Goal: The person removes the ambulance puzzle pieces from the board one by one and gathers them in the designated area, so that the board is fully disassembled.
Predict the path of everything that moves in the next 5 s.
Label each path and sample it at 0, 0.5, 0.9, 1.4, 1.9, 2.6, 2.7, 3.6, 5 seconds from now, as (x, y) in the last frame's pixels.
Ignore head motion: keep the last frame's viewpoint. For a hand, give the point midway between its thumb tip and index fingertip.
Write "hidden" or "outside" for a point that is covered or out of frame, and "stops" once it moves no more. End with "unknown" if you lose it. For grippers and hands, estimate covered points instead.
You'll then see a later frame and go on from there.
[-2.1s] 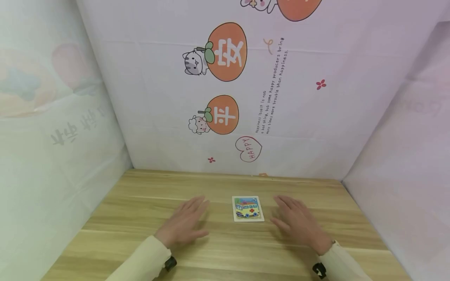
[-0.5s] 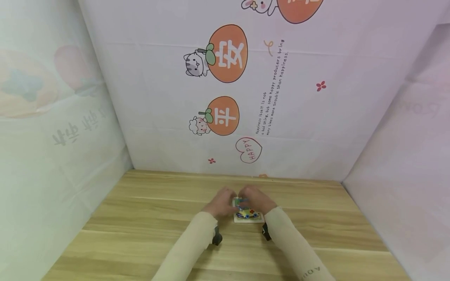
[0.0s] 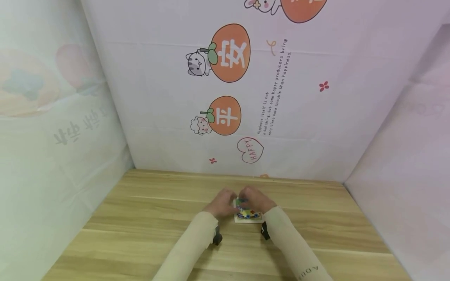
green corner puzzle piece: (240, 202) (239, 202) (239, 202) (239, 201) (239, 201) (263, 197) (267, 197) (276, 201) hidden
right hand: (244, 205) (246, 204) (247, 203) (247, 203) (245, 197) (269, 192) (274, 192) (283, 198) (257, 202)

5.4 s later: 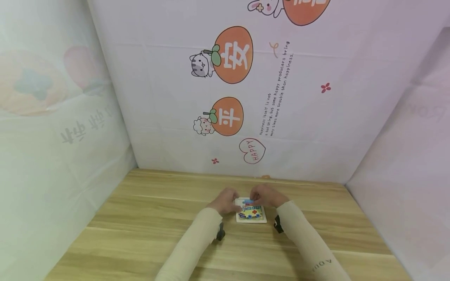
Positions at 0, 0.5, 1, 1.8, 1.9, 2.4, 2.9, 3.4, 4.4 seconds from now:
blue and red edge puzzle piece: (248, 202) (248, 202) (248, 202) (248, 201) (248, 201) (261, 200) (288, 197) (295, 202) (293, 204)
right hand: (256, 204) (257, 205) (257, 204) (257, 199) (257, 199) (269, 197) (295, 195) (303, 199) (292, 197)

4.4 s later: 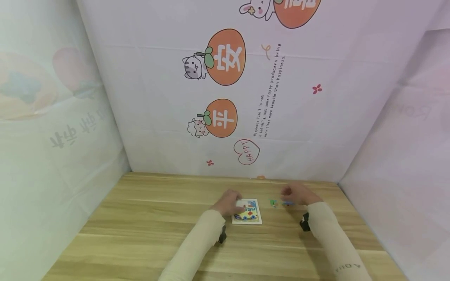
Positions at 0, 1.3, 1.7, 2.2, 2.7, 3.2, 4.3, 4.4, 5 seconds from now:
blue corner puzzle piece: (252, 204) (252, 204) (252, 203) (253, 203) (253, 204) (254, 202) (305, 201) stops
right hand: (286, 197) (258, 206) (258, 207) (258, 207) (258, 206) (259, 199) (310, 197) stops

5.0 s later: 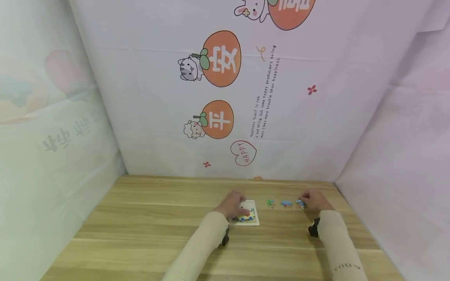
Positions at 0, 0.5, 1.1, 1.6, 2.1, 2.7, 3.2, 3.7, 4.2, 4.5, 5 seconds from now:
blue, white and yellow edge puzzle piece: hidden hidden (235, 211) (235, 211) (235, 211) (235, 210) (235, 209) (235, 209) (238, 207) (252, 207) (275, 211)
left hand: (251, 207) (252, 206) (240, 201) (236, 209) (237, 213) stops
right hand: (306, 200) (305, 200) (272, 199) (244, 208) (241, 215) (242, 214) (241, 209) (241, 209) (246, 205) (260, 205) (282, 210)

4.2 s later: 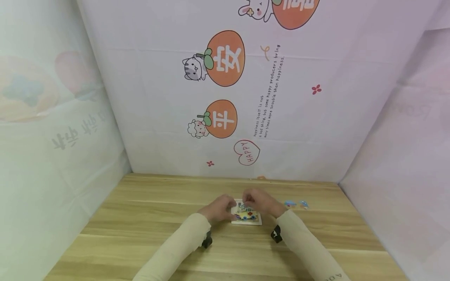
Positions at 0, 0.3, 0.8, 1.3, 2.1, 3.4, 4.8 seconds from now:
blue, white and yellow edge puzzle piece: (241, 206) (255, 206) (278, 211) (280, 217) stops
right hand: (249, 204) (263, 204) (285, 209) (288, 214) (278, 207) (252, 209) (252, 204)

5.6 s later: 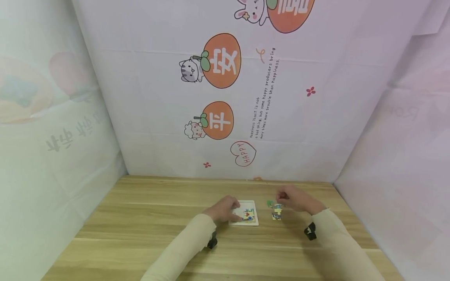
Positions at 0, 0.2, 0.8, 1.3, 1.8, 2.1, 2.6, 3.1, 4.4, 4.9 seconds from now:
yellow and white puzzle piece with window: (278, 208) (287, 210) (291, 215) stops
teal and yellow edge puzzle piece: (250, 212) (250, 212) (250, 212) (250, 212) (250, 212) (250, 212) (250, 210) (249, 209) (305, 213) (304, 214)
right hand: (282, 202) (292, 204) (294, 210) (293, 210) (274, 208) (260, 208) (254, 211) (254, 207) (311, 212) (309, 213)

